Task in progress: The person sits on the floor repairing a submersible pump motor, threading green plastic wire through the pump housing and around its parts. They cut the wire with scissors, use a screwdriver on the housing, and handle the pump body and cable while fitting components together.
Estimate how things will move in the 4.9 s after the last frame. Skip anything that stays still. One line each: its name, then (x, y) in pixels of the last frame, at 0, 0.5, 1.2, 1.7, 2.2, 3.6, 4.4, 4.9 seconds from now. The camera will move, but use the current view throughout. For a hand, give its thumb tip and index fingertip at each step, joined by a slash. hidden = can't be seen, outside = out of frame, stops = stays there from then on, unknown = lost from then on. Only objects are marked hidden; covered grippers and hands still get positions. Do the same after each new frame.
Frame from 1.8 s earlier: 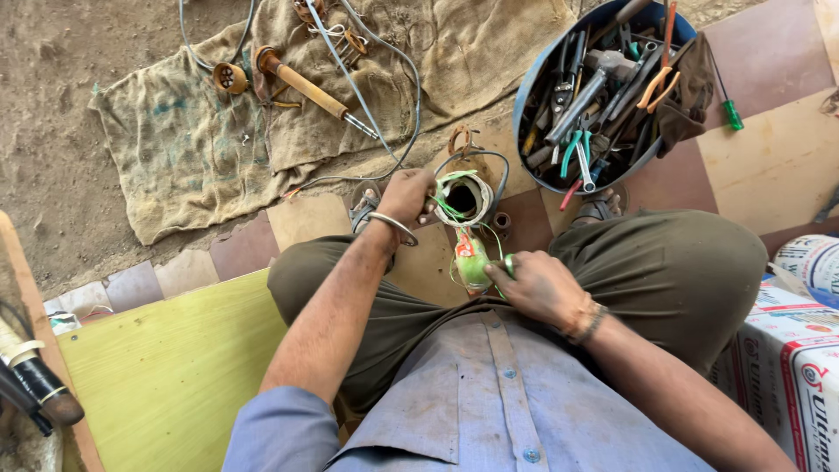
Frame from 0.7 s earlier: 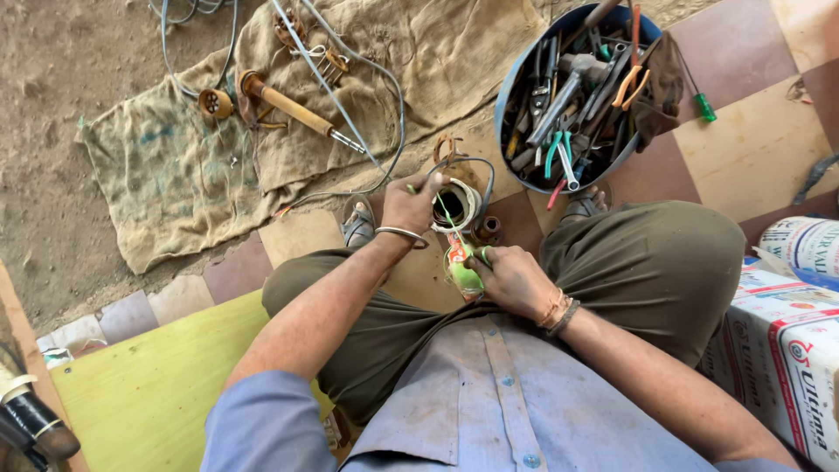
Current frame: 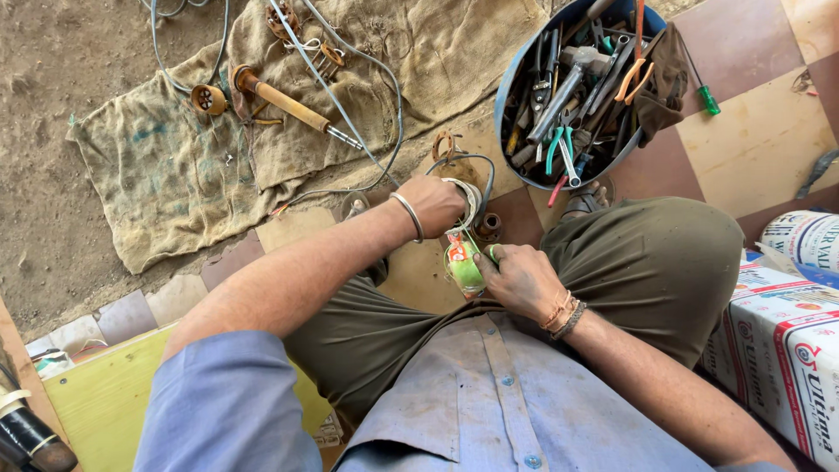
green plastic twine: (468, 236) (524, 259) (513, 257) (449, 254) (436, 294) (434, 258) (364, 220) (365, 208)
blue-handled scissors: hidden hidden hidden hidden hidden (576, 412) (463, 267) (443, 260)
left hand: (445, 211)/(441, 213) (449, 209)/(441, 215) (453, 207)/(446, 211) (454, 205)/(447, 205) (448, 243)/(424, 244) (425, 238)/(421, 234) (423, 200)/(430, 193) (429, 192)/(434, 189)
right hand: (473, 258)/(493, 269) (459, 289)/(480, 298) (461, 293)/(484, 298) (455, 305)/(471, 307) (443, 391)/(446, 381) (596, 437)/(608, 429) (482, 319)/(500, 311) (445, 287)/(478, 294)

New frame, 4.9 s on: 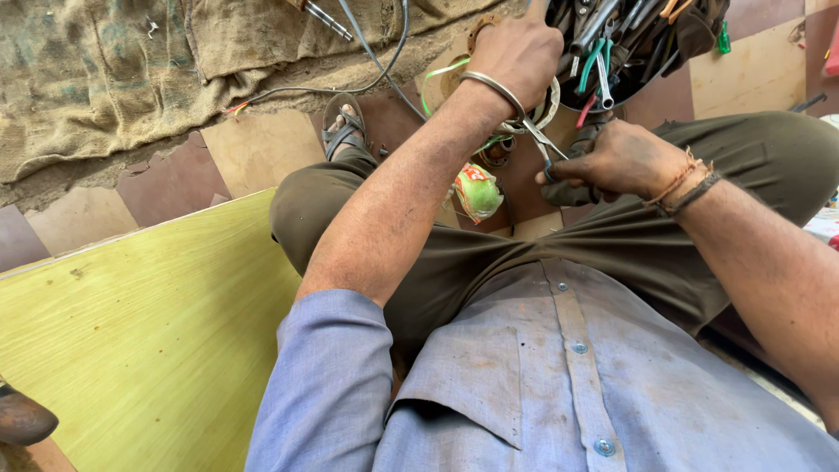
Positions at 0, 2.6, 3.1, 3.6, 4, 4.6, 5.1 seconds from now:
green plastic twine: (435, 76) (402, 133) (442, 134) (461, 157) (395, 118) stops
blue-handled scissors: (545, 147) outside hidden hidden hidden hidden hidden
short grey motor cable: (502, 60) (502, 60) (502, 60) (502, 60) (449, 72) (455, 68) (468, 59)
left hand: (535, 58)/(539, 55) (401, 84)/(366, 74) (448, 123)/(415, 123) (484, 110)/(464, 119) (487, 94)/(452, 80) (487, 91)/(478, 89) (512, 88)/(464, 39)
right hand: (551, 178)/(581, 190) (822, 359)/(818, 320) outside outside (541, 134)/(524, 98) (529, 117)/(518, 109) (555, 97)/(551, 73)

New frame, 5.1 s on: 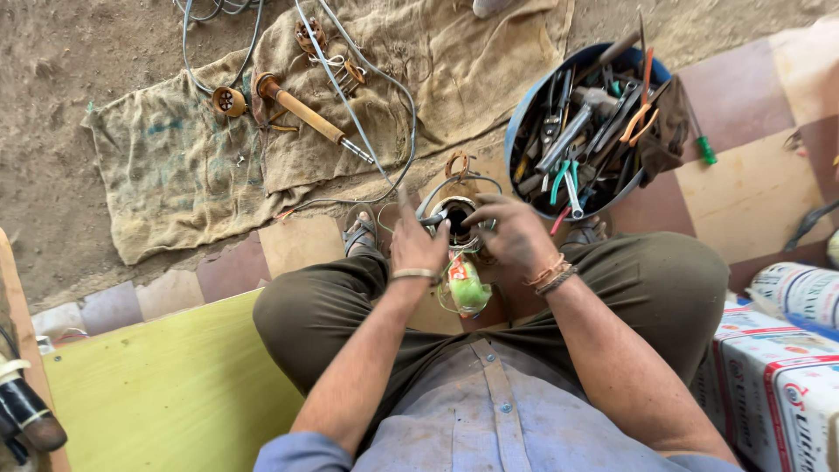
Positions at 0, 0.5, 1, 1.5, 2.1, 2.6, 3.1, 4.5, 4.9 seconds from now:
white cloth strip: (455, 201) hidden hidden hidden (445, 195) (455, 196) (438, 196) (474, 206) (474, 206)
short grey motor cable: (430, 194) (427, 196) (427, 196) (427, 196) (427, 196) (427, 196) (427, 196) (426, 191) (446, 186)
left hand: (442, 226)/(401, 191) (471, 238)/(470, 237) (474, 237)/(472, 242) (475, 241)/(474, 240) (489, 265)/(477, 241) (505, 271)/(494, 263) (515, 284)/(505, 285) (386, 205)/(389, 203) (420, 194)/(441, 207)
right hand: (472, 235)/(465, 217) (445, 196)/(443, 194) (442, 200)/(437, 199) (449, 199)/(441, 196) (486, 233)/(459, 224) (478, 225)/(479, 219) (455, 220)/(445, 208) (432, 144)/(447, 150) (442, 159)/(452, 156)

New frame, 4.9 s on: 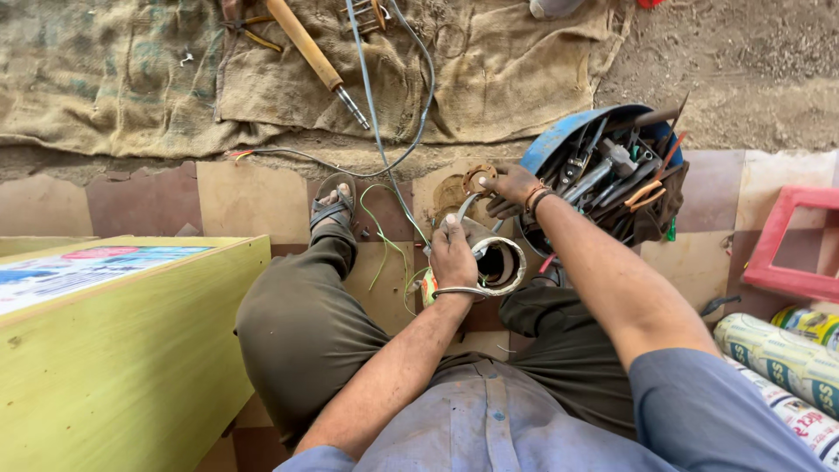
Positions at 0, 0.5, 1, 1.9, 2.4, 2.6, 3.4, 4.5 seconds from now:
white cloth strip: (519, 262) (523, 268) (513, 268) (514, 260) (515, 256) (508, 289) (498, 290) (473, 312)
short grey motor cable: (465, 206) (457, 214) (468, 213) (465, 213) (466, 218) (469, 220) (464, 225) (459, 223)
left hand: (450, 217)/(461, 231) (441, 218)/(466, 231) (455, 227)/(471, 235) (460, 237)/(475, 240) (483, 263)/(475, 239) (480, 262)/(475, 241) (473, 260)/(467, 260) (463, 248)/(459, 246)
right hand: (476, 180)/(480, 175) (528, 264)/(523, 245) (518, 269)/(518, 259) (485, 245)/(491, 241) (498, 223)/(498, 214) (497, 248)/(491, 236) (492, 242)/(491, 233) (484, 333)/(473, 329)

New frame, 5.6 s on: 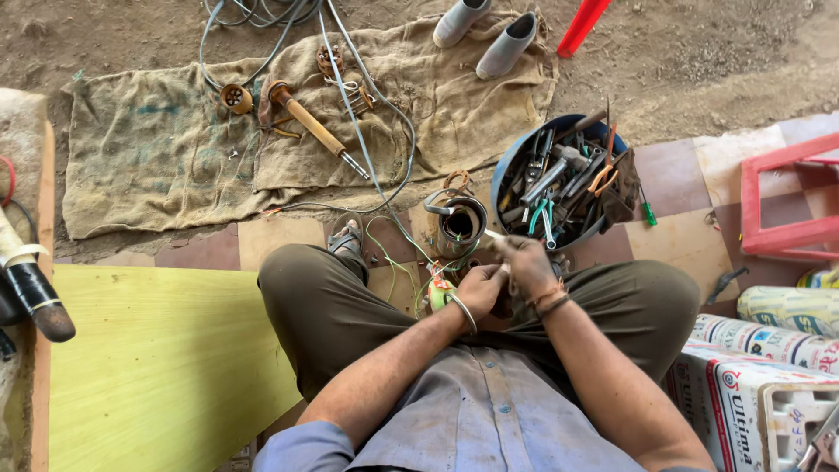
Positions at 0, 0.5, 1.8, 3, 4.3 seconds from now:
white cloth strip: (498, 249) (514, 150) hidden hidden hidden
rusty metal ring flange: (458, 182) (458, 182) (458, 182) (458, 182) (471, 160)
short grey motor cable: (431, 201) (431, 201) (431, 205) (433, 186) (448, 184)
left hand: (509, 263)/(515, 283) (421, 224)/(432, 239) (408, 225)/(424, 231) (422, 204)/(439, 205) (430, 188)/(450, 195)
right hand: (496, 234)/(490, 246) (538, 153)/(534, 151) (485, 203)/(491, 198) (448, 237)/(455, 226) (466, 155)/(465, 156)

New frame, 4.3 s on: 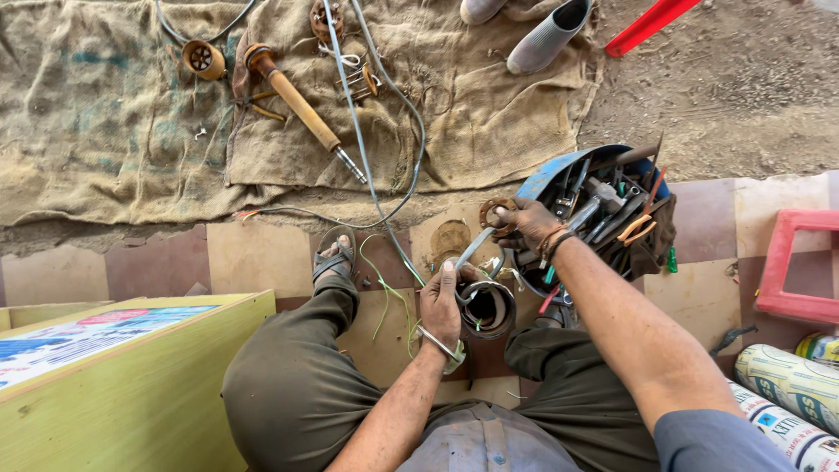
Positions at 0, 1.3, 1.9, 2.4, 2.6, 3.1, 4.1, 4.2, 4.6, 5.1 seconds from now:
rusty metal ring flange: (498, 214) (506, 219) (506, 221) (505, 217) (509, 215) (503, 223) (514, 218) (513, 219) (515, 224) (539, 258)
short grey motor cable: (469, 249) (439, 277) (447, 274) (458, 271) (463, 269) (454, 264) (460, 260) (462, 263) (464, 265) (522, 290)
left hand: (449, 264)/(473, 274) (525, 247)/(507, 201) (529, 246)/(502, 219) (532, 243)/(495, 213) (543, 232)/(502, 196) (532, 205)/(511, 206) (523, 177)/(522, 184) (514, 169)/(522, 174) (497, 218)/(499, 230) (540, 274)/(532, 268)
right hand: (493, 209)/(491, 204) (528, 230)/(513, 235) (500, 225)/(495, 218) (505, 217)/(507, 214) (511, 214)/(515, 213) (524, 220)/(525, 216) (531, 147)/(517, 172) (498, 158)/(493, 200) (501, 215)/(507, 217) (529, 250)/(537, 247)

